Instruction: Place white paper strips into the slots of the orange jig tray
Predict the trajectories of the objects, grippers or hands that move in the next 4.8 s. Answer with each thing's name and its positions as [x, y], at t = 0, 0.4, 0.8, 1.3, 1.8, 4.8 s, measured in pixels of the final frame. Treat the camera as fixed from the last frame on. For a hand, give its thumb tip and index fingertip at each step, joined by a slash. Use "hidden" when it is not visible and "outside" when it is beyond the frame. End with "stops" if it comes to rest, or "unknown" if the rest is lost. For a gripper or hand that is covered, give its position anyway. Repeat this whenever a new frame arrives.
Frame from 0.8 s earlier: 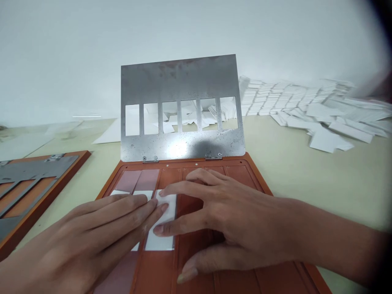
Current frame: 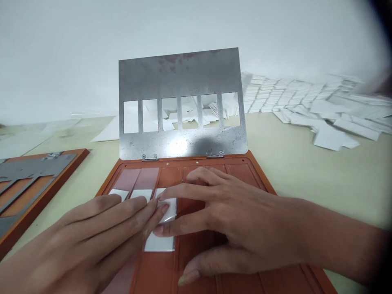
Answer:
left hand: [111, 256]/[154, 231] [139, 254]/[162, 224] [113, 242]/[152, 233] [113, 234]/[155, 231] [124, 281]/[157, 226] [133, 287]/[156, 281]
right hand: [189, 286]/[159, 236] [188, 282]/[159, 234] [188, 281]/[159, 235] [188, 279]/[159, 234] [189, 282]/[160, 235] [172, 261]/[157, 222]

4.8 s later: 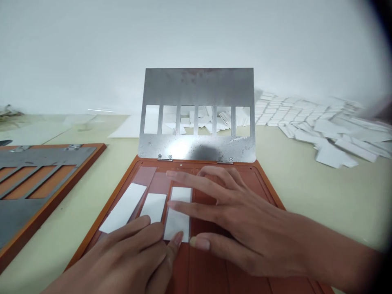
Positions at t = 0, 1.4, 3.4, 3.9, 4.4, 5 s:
white paper strip with clear film: [178, 215] [144, 293] outside hidden hidden hidden
left hand: [161, 263]/[174, 265] [150, 283]/[155, 211] unknown
right hand: [195, 245]/[175, 213] outside/[161, 254] unknown

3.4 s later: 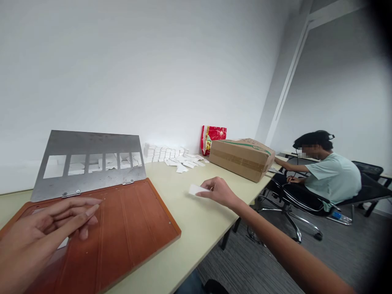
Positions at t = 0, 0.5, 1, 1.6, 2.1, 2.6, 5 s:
white paper strip with clear film: [198, 191] [198, 190] [181, 197] [122, 229] [127, 228] [130, 228] hidden
right hand: [197, 195]/[201, 196] [197, 195]/[200, 195] [177, 199]/[181, 199] [98, 250]/[121, 232] [131, 246]/[157, 229] [103, 244]/[124, 225] [170, 166]/[171, 168]

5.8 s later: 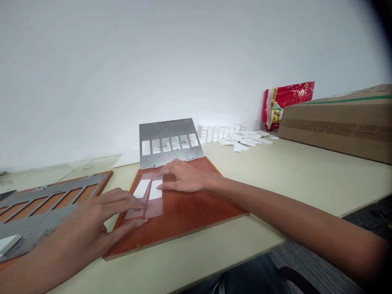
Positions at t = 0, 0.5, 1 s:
left hand: [135, 217]/[146, 213] [143, 226]/[152, 213] [145, 205]/[162, 199]
right hand: [158, 188]/[153, 183] [156, 191]/[164, 200] [157, 190]/[167, 200]

